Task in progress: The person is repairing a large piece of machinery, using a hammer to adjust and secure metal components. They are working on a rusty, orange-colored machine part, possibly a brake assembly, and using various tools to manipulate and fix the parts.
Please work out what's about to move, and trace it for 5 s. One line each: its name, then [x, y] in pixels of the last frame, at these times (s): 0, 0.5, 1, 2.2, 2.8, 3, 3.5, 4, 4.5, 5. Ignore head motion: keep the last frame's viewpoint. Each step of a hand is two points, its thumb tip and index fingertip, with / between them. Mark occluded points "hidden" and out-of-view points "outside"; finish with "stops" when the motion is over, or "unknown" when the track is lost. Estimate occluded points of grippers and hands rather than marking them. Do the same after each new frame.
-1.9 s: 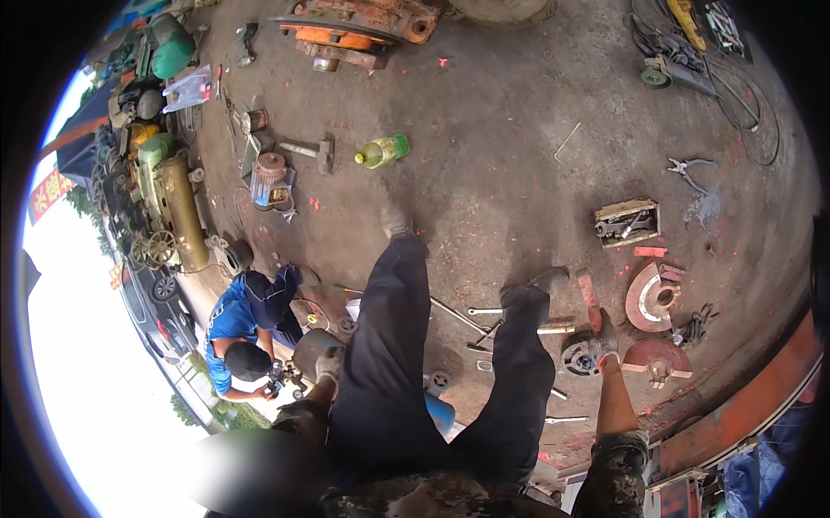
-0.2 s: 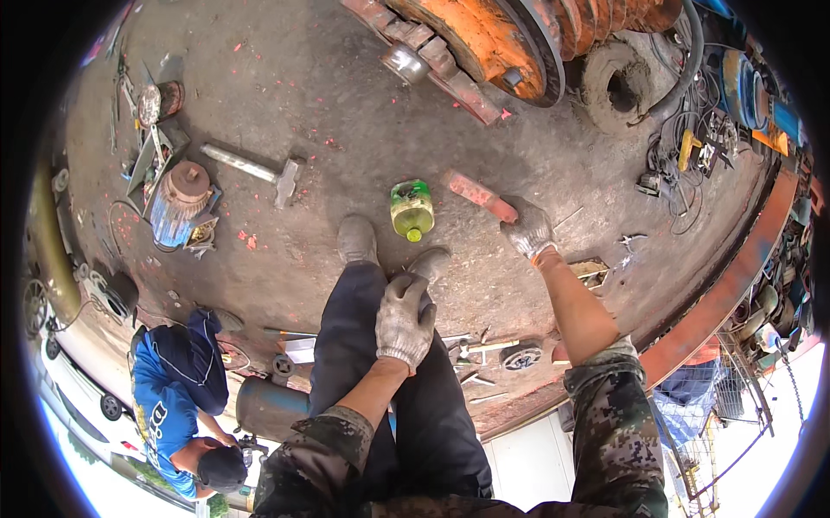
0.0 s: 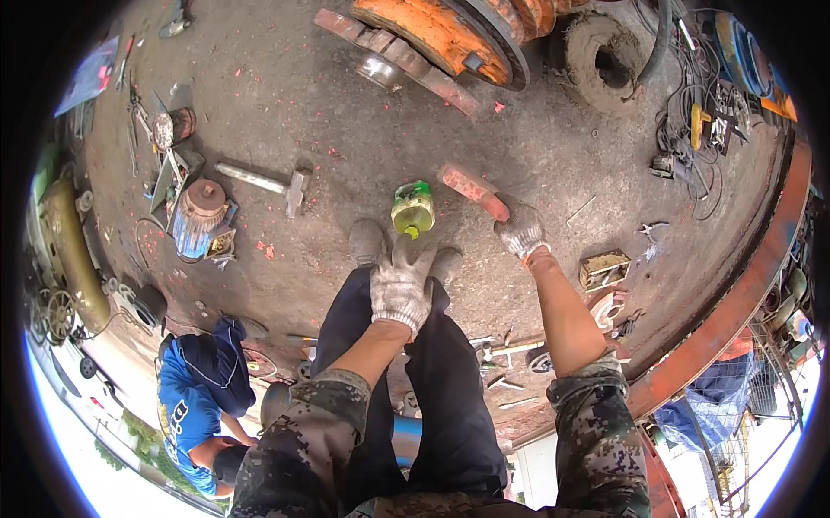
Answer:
red semicircular metal weight with split clamp: [472, 192] [485, 175] [499, 171] [473, 176] [324, 145] [311, 148] [343, 148] [342, 147] [349, 153] [349, 148]
green plastic bottle: [412, 210] [425, 199] [472, 248] [483, 261] stops
left hand: [427, 283]/[433, 248] [419, 233]/[426, 225] [487, 297]/[492, 287] [453, 169]/[467, 142] [306, 142]/[304, 116] [293, 153]/[286, 127] [284, 146]/[277, 114] [283, 140]/[281, 112] [286, 114]/[292, 114] [293, 109]/[292, 107]
right hand: [502, 217]/[499, 195] [511, 204]/[514, 188] [527, 192]/[532, 177] [489, 209]/[494, 194] [359, 173]/[356, 156] [349, 168]/[335, 143] [404, 150]/[407, 140] [423, 135]/[419, 132] [435, 159]/[424, 162] [438, 161]/[425, 174]

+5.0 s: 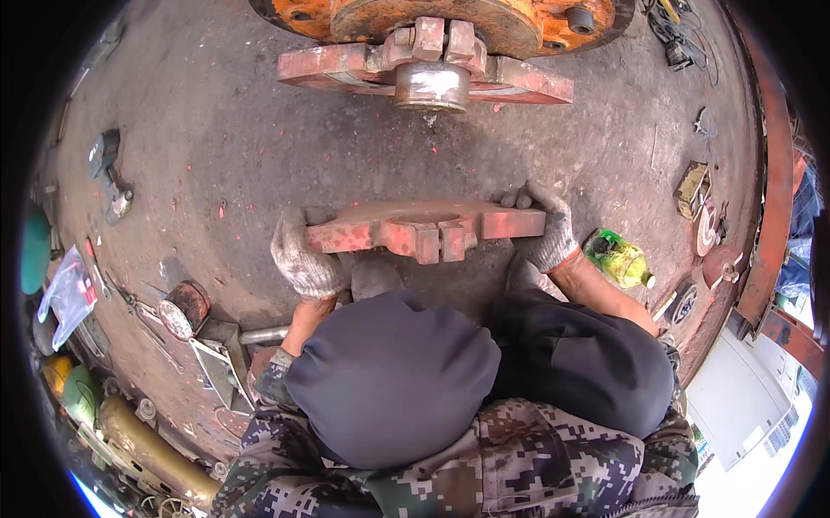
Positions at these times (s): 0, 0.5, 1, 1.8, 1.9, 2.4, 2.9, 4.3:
red semicircular metal weight with split clamp: [425, 228] [412, 236] [407, 241] [408, 249] [412, 247] [412, 242] [409, 243] [419, 181]
left hand: [321, 221]/[317, 219] [290, 213]/[313, 212] [277, 231]/[305, 232] [307, 227]/[311, 231] [309, 226]/[314, 224] [302, 217]/[315, 220] [275, 217]/[306, 216] [258, 135]/[292, 123]
right hand: [529, 185]/[527, 207] [526, 189]/[520, 213] [516, 196]/[503, 210] [458, 237]/[438, 222] [463, 242]/[435, 233] [495, 212]/[475, 206] [507, 223]/[488, 229] [556, 128]/[551, 140]

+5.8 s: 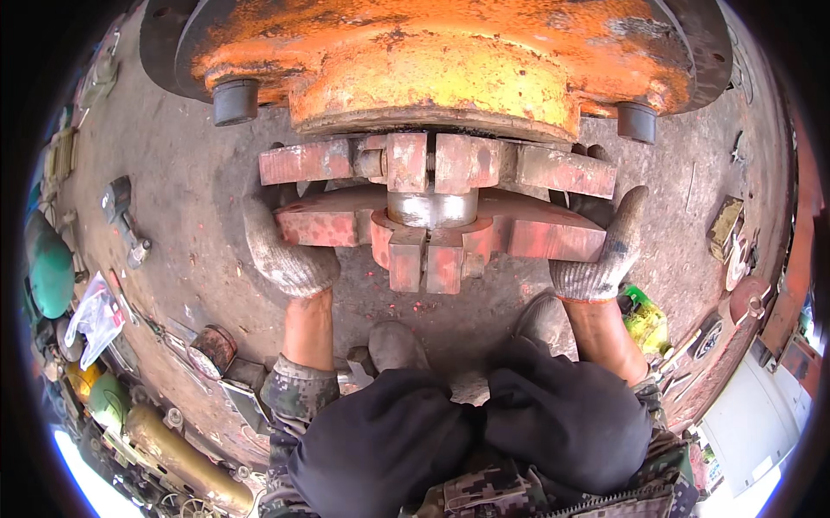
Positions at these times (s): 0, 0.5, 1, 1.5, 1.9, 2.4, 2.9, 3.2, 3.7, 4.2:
red semicircular metal weight with split clamp: [434, 240] [453, 229] [443, 224] [448, 238] [462, 228] [419, 223] stops
sledgehammer with steel handle: [358, 368] [358, 368] [358, 368] [358, 368] [358, 368] [358, 368] [340, 355] [327, 355] [436, 285] [424, 296]
left hand: [248, 208]/[266, 170] [221, 207]/[244, 136] [252, 193]/[239, 148] [245, 222]/[224, 155] [213, 215]/[227, 148] [301, 340]/[292, 318] [345, 366]/[337, 354] [319, 367]/[314, 352] [453, 344]/[431, 283] [465, 341]/[456, 295]
right hand: [643, 191]/[587, 152] [651, 202]/[586, 137] [592, 208]/[586, 153] [568, 192]/[567, 151] [594, 187]/[588, 133] [560, 233]/[551, 219] [502, 272]/[498, 261] [494, 281]/[490, 270] [462, 351]/[442, 284] [486, 311]/[472, 281]

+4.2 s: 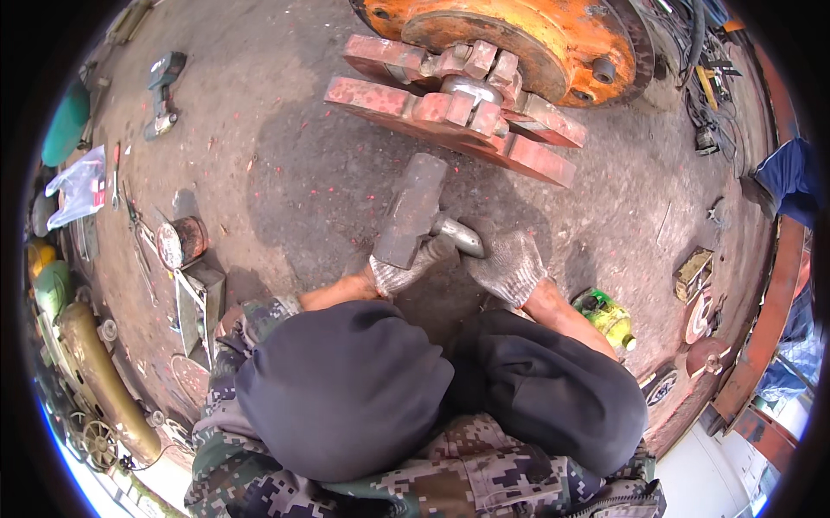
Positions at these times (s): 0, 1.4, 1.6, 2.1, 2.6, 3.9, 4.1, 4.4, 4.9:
sledgehammer with steel handle: [425, 215] [463, 197] [440, 221] [414, 221] [436, 243] [458, 189] [426, 230] [403, 172] [471, 190]
left hand: [458, 248]/[455, 216] [495, 211]/[508, 223] [481, 227]/[493, 235] [461, 234]/[472, 233] [479, 248]/[487, 252] [499, 216]/[504, 226] [463, 237]/[467, 238] [452, 194]/[460, 204] [518, 214]/[514, 232]
right hand: [473, 253]/[467, 225] [492, 232]/[501, 221] [481, 251]/[492, 235] [470, 240]/[476, 224] [484, 259]/[490, 245] [492, 226]/[498, 217] [462, 248]/[469, 234] [452, 210]/[454, 202] [504, 224]/[510, 221]

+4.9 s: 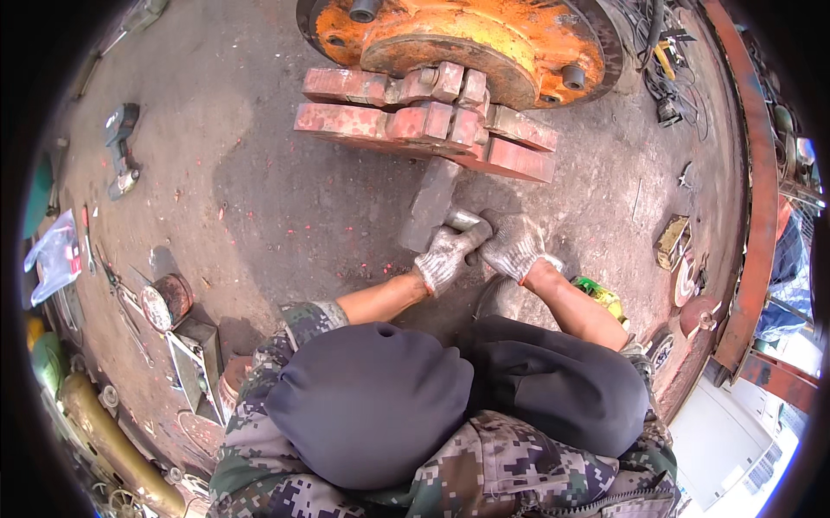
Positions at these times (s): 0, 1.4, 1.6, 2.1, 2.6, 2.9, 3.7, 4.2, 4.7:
red semicircular metal weight with split clamp: [429, 133] [429, 133] [429, 133] [429, 133] [432, 137] [423, 137] [422, 146] [423, 149] [431, 138]
sledgehammer with steel handle: [441, 210] [437, 209] [435, 213] [449, 227] [484, 213] stops
left hand: [490, 223]/[488, 240] [482, 231]/[478, 253] [478, 228]/[479, 243] [313, 197]/[313, 169] [301, 74]/[306, 64] [289, 79]/[304, 68] [291, 78]/[310, 68] [289, 76]/[309, 71] [299, 76]/[317, 69]
right hand: [477, 234]/[482, 229] [465, 235]/[466, 231] [467, 245]/[469, 239] [470, 267]/[473, 265] [550, 206]/[555, 187] [569, 140]/[546, 118] [577, 143]/[550, 120] [571, 142]/[544, 126] [533, 185]/[529, 176]

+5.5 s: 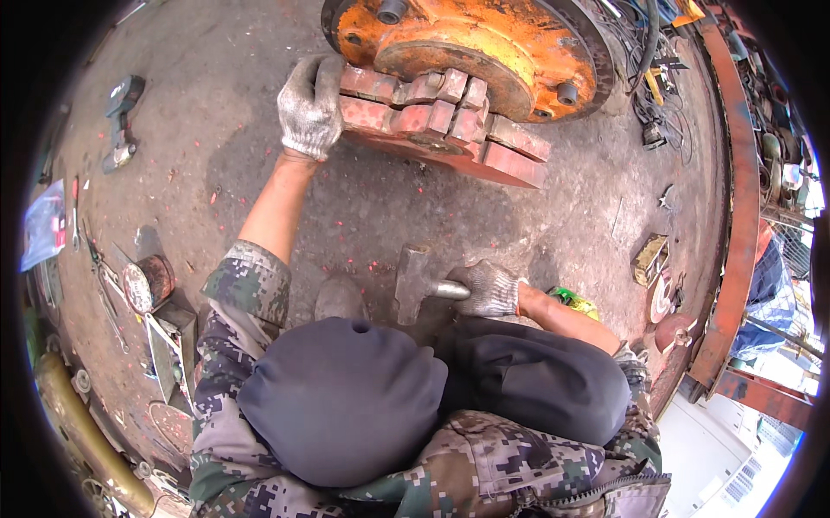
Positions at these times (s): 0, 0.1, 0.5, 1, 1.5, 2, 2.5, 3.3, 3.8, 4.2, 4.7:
red semicircular metal weight with split clamp: [438, 133] [411, 138] [426, 137] [428, 136] [428, 136] [430, 135] [432, 135] [420, 142] [418, 141] [411, 142] [424, 142]
sledgehammer with steel handle: [427, 286] [430, 218] [435, 215] [426, 211] [415, 215] [371, 216] [354, 197] [364, 196] [418, 267] [435, 222] [432, 237]
right hand: [459, 284]/[453, 264] [461, 265]/[455, 244] [463, 255]/[456, 233] [457, 251]/[453, 230] [451, 250]/[442, 230] [411, 246]/[402, 226] [387, 242]/[390, 222] [401, 237]/[392, 205] [456, 291]/[441, 265] [467, 257]/[453, 231] [445, 273]/[435, 240]

